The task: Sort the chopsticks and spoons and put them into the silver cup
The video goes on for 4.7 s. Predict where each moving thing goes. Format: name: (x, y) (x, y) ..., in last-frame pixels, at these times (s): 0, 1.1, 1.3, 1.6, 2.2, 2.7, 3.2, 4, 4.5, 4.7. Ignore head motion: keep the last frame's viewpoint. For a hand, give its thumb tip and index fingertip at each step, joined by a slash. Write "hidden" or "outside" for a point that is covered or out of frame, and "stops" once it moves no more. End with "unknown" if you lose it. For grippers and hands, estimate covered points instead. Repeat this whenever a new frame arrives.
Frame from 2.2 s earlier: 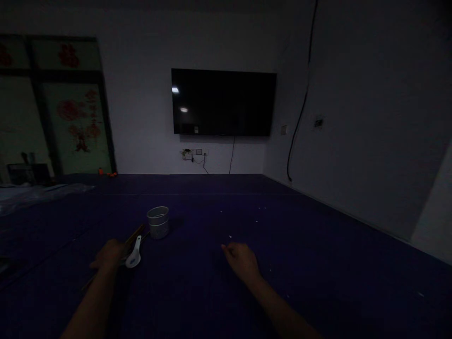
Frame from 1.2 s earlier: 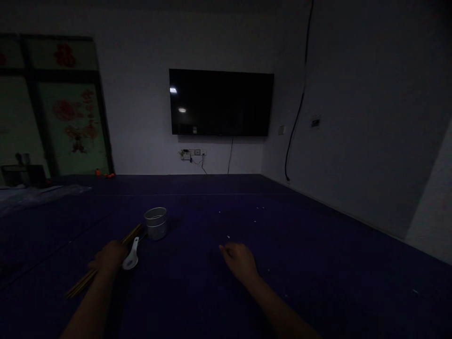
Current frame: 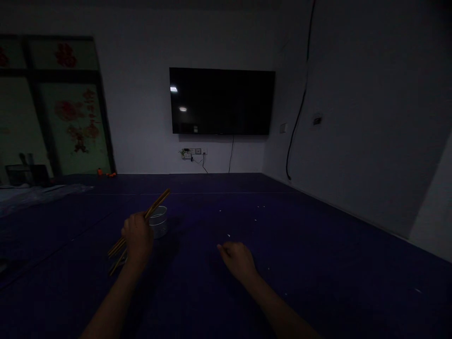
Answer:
bunch of wooden chopsticks: (139, 226) (136, 217) (144, 221) (172, 228) (194, 245) (187, 244) (185, 243) (195, 251) stops
left hand: (144, 219)/(145, 216) (136, 219)/(139, 215) (143, 219)/(145, 216) (170, 219)/(171, 219) (196, 232)/(195, 233) (187, 230)/(185, 231) (185, 230)/(183, 231) (200, 241)/(199, 237) (205, 244)/(202, 237) (205, 243)/(202, 238)
right hand: (220, 245)/(224, 258) (219, 246)/(223, 257) (218, 246)/(219, 254) (205, 259)/(203, 239) (194, 319)/(194, 273) (197, 319)/(193, 268) (197, 312)/(193, 267) (191, 310)/(190, 273) (198, 271)/(193, 257) (204, 274)/(193, 256)

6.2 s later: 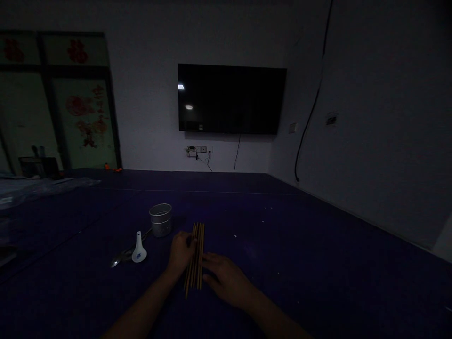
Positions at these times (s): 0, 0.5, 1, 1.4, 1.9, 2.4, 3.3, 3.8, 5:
left hand: (194, 239)/(196, 237) (192, 245)/(192, 249) (193, 243)/(194, 240) (194, 240)/(194, 237) (194, 240)/(193, 242) (195, 239)/(194, 243) (197, 243)/(198, 245) (196, 241)/(197, 244) (197, 241)/(197, 240)
right hand: (206, 279)/(193, 267) (203, 280)/(191, 270) (204, 279)/(195, 274) (202, 281)/(194, 274) (202, 281)/(195, 274) (202, 280)/(193, 267) (200, 289)/(193, 269) stops

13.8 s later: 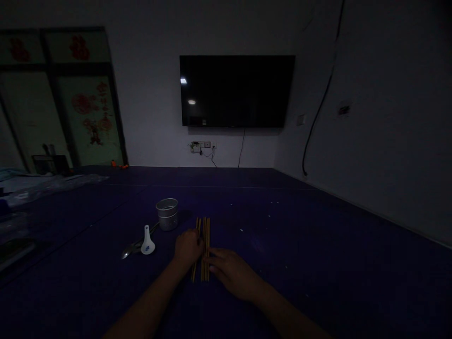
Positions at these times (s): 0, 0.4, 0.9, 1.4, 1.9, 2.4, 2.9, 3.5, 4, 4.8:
left hand: (199, 240)/(197, 240) (199, 237)/(194, 241) (198, 239)/(195, 243) (197, 238)/(194, 240) (205, 238)/(201, 243) (211, 239)/(205, 244) (209, 239)/(205, 244) (206, 237)/(199, 243) (208, 236)/(201, 244) (207, 237)/(203, 243)
right hand: (210, 271)/(200, 266) (210, 276)/(199, 267) (210, 274)/(201, 265) (210, 272)/(202, 263) (211, 267)/(205, 264) (211, 269)/(207, 266) (211, 269)/(206, 265) (211, 270)/(205, 263) stops

